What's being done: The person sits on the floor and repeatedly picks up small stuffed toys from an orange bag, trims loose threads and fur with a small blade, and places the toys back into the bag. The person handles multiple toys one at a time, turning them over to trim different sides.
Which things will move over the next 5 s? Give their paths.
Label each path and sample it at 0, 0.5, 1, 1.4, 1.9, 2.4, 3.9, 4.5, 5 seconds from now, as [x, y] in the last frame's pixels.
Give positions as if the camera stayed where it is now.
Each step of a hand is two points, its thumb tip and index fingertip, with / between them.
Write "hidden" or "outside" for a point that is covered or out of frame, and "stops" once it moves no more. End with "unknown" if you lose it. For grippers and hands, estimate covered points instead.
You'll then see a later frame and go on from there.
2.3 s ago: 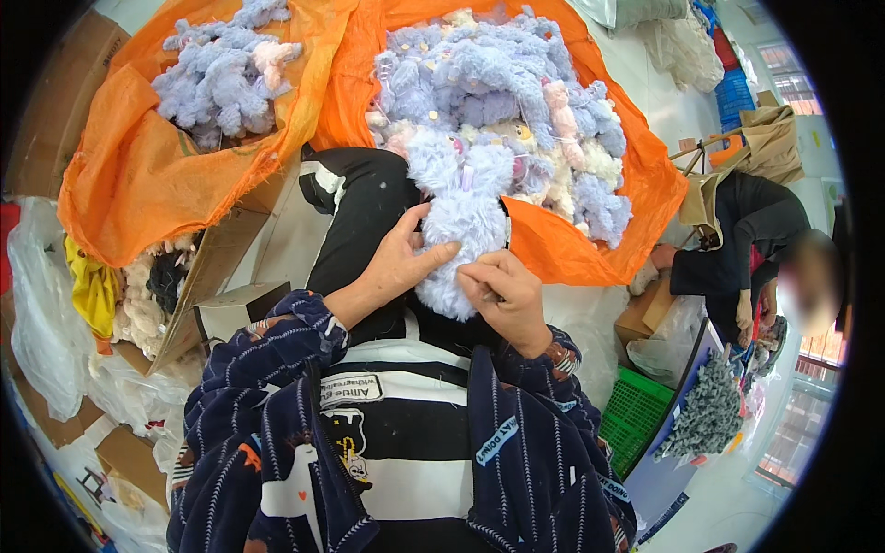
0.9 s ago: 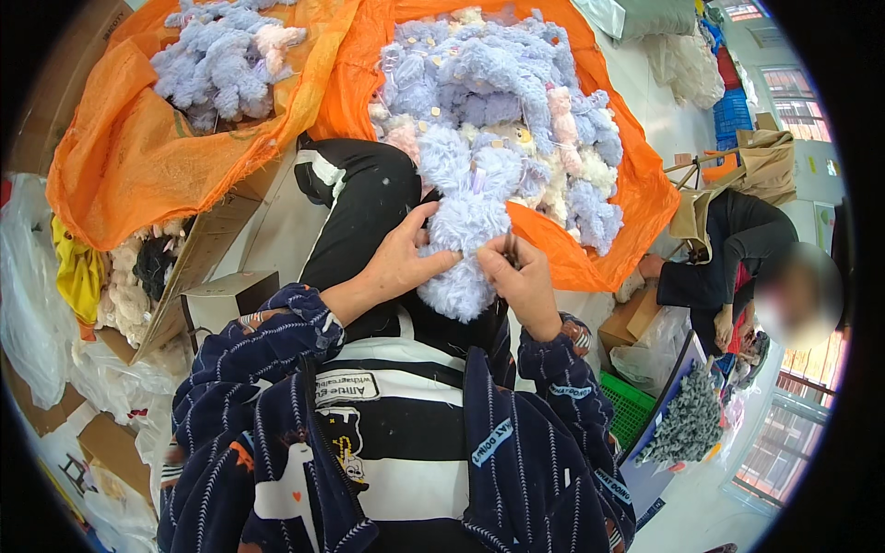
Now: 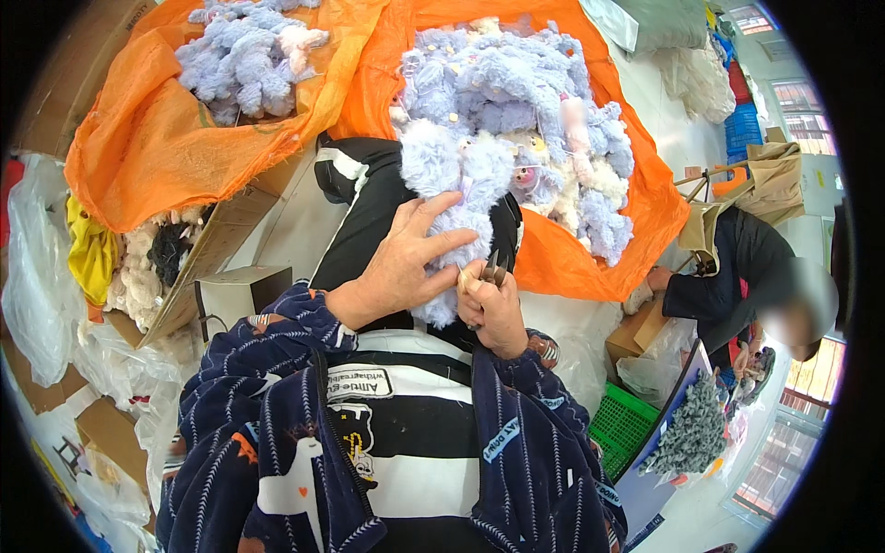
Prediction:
small black thread snips: [492, 274] [493, 276] [494, 269] [457, 289] [476, 265] [491, 245] [478, 272] [480, 268] [479, 261]
left hand: [450, 265]/[472, 236] [449, 256]/[466, 229] [433, 255]/[443, 234] [442, 262]/[435, 260] [443, 243]/[448, 236] [439, 255]/[448, 243] [443, 248]/[445, 241] stops
right hand: [467, 280]/[465, 290] [466, 283]/[465, 294] [468, 273]/[459, 279] [437, 284]/[440, 281] [457, 256]/[462, 249] [463, 242]/[459, 245] [456, 261]/[461, 251] stops

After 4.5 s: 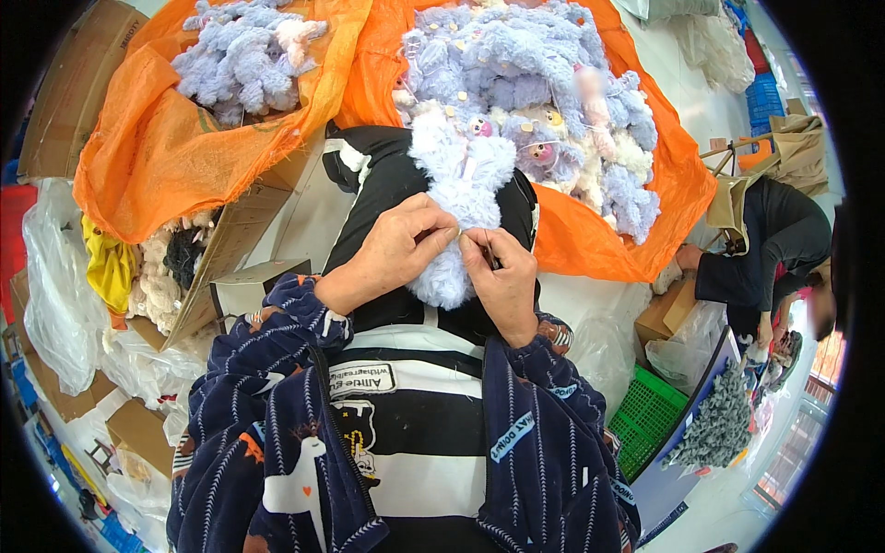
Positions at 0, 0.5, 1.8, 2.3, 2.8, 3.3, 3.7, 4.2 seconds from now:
small black thread snips: [491, 257] [490, 249] [486, 258] [489, 256] [500, 242] [514, 236] stops
right hand: [464, 246]/[470, 239] [466, 244]/[470, 240] [463, 253]/[469, 237] [464, 250]/[470, 239] [470, 243]/[469, 243] [481, 243]/[478, 243] stops

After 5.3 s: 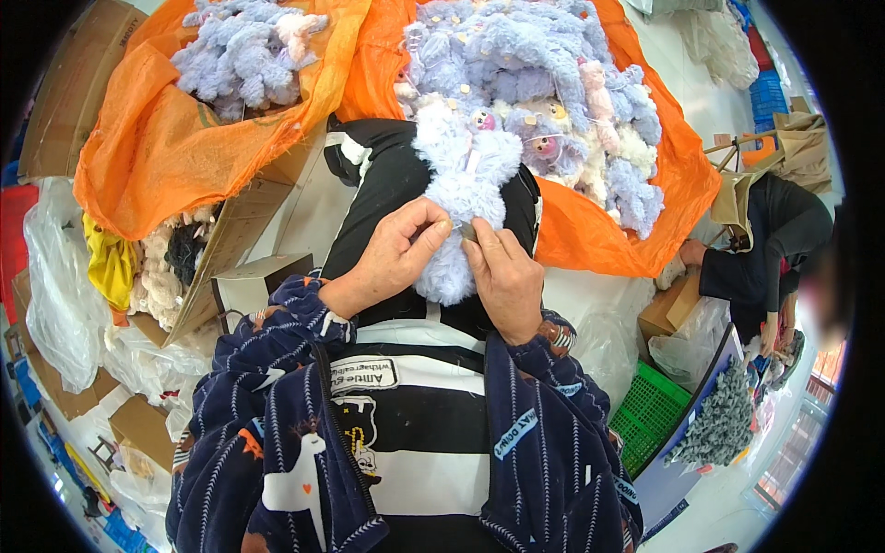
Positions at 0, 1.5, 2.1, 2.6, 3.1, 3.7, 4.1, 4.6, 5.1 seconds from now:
lavender plush bunny doll: [459, 203] [460, 204] [459, 208] [473, 211] [473, 241] [476, 234] [452, 176] [460, 163] [450, 173]
small black thread snips: [472, 235] [468, 235] [505, 237] [509, 252] [529, 226] [543, 217] [510, 287] [474, 265] [462, 275]
left hand: [448, 229]/[444, 232] [447, 233]/[446, 236] [367, 204]/[364, 217] [470, 242]/[457, 193] [472, 269]/[469, 217] [473, 278]/[473, 215] [434, 223]/[445, 161] [459, 197]/[468, 171] [464, 222]/[473, 196]
right hand: [468, 248]/[478, 222] [467, 248]/[474, 225] [498, 238]/[501, 220] [486, 240]/[494, 240] [498, 220]/[505, 212] [525, 208]/[520, 200] [507, 245]/[504, 244] [461, 264]/[474, 247] [451, 280]/[464, 250]

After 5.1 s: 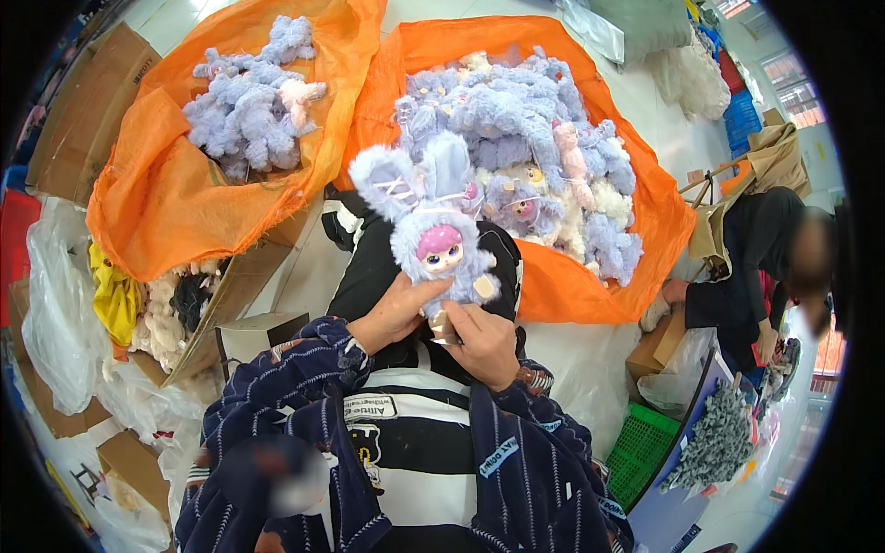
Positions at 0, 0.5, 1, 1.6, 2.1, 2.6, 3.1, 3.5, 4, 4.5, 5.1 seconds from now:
lavender plush bunny doll: [437, 239] [444, 237] [435, 242] [246, 126] stops
lavender plush bunny doll: [523, 209] [523, 209] [523, 209] [523, 209] [512, 193] [460, 231] [452, 291] [446, 302] [455, 295] [448, 297] [452, 279]
small black thread snips: [448, 329] [487, 304] [490, 309] [529, 213] [520, 192] [463, 337] [493, 289] [511, 258] [494, 337] [475, 373] [507, 329]
left hand: [448, 283]/[456, 260] [448, 275]/[458, 254] [423, 256]/[433, 238] [428, 241]/[432, 237] [458, 251]/[467, 236] [453, 276]/[463, 247] [456, 270]/[461, 243] [428, 251]/[444, 245] [423, 329]/[417, 326] [425, 363]/[415, 325] [426, 347]/[433, 332]
right hand: [438, 334]/[448, 307] [469, 307]/[479, 287] [463, 308]/[467, 290] [519, 209]/[523, 211] [508, 194]/[516, 194] [460, 325]/[458, 294] [482, 257]/[484, 243] [491, 253]/[487, 246] [471, 339]/[481, 336] [455, 381]/[471, 345] [485, 334]/[475, 327]

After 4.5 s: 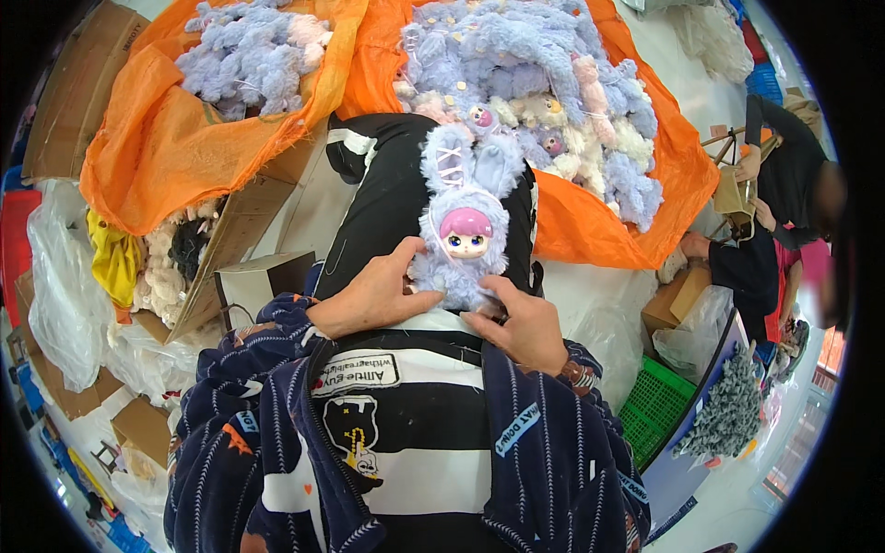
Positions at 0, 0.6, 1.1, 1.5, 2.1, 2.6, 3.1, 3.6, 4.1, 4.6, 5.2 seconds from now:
lavender plush bunny doll: [465, 224] [468, 204] [486, 171] [733, 358] [675, 493] stops
pink plush bunny doll: [434, 108] [434, 108] [434, 108] [434, 108] [434, 108] [434, 108] [463, 119] [531, 92] [463, 215] [492, 235] [464, 229]
small black thread snips: [494, 310] [528, 261] [556, 241] [714, 419] [597, 199] [595, 180] [590, 156] [583, 123] [557, 231] [554, 218] [526, 235]
left hand: [438, 297]/[428, 254] [439, 279]/[447, 262] [403, 229]/[412, 204] [409, 199]/[416, 192] [430, 219]/[437, 209] [446, 233]/[452, 220] [440, 233]/[444, 222] [463, 213]/[463, 157] [456, 199]/[466, 194] [478, 268]/[481, 202] [466, 238]/[462, 216]
right hand: [472, 318]/[489, 277] [505, 266]/[493, 259] [537, 236]/[529, 225] [726, 402]/[728, 395] [583, 189]/[580, 186] [486, 157]/[489, 155] [488, 153]/[494, 153] [556, 131]/[545, 134] [515, 228]/[521, 198] [526, 200]/[523, 182] [496, 230]/[498, 213]

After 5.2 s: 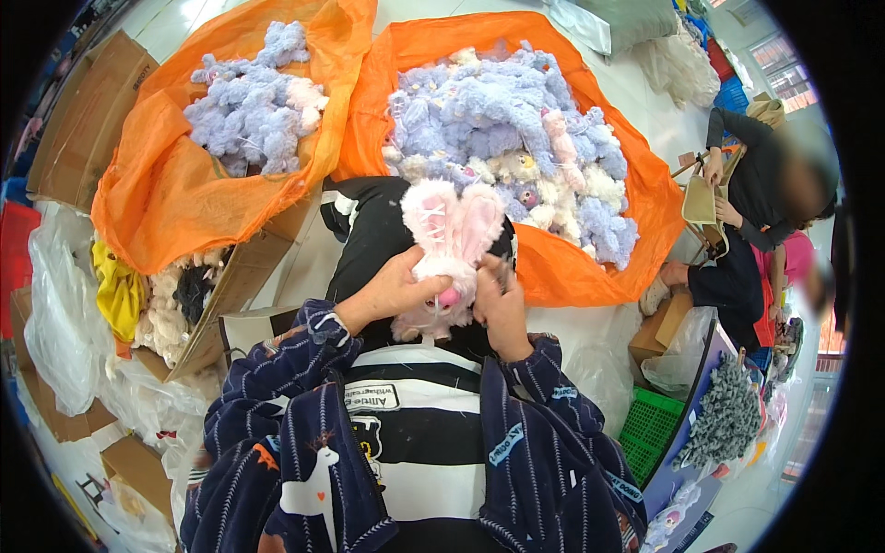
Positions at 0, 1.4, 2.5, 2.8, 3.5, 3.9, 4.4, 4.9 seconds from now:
pink plush bunny doll: [444, 270] [434, 241] [426, 221] [429, 225] [495, 240] [486, 246] stops
small black thread snips: [501, 278] [489, 296] [480, 287] [475, 291] [483, 263] [477, 272] stops
left hand: [448, 283]/[444, 265] [441, 281]/[447, 258] [427, 254]/[437, 238] [426, 266]/[438, 248] [442, 288]/[465, 255] [443, 287]/[459, 265] [443, 290]/[463, 254] [445, 285]/[458, 245]
right hand: [474, 276]/[475, 261] [471, 288]/[474, 275] [457, 287]/[453, 282] [452, 295]/[450, 283] [481, 275]/[486, 257] [481, 280]/[487, 272] [470, 272]/[478, 269] [472, 276]/[482, 265]

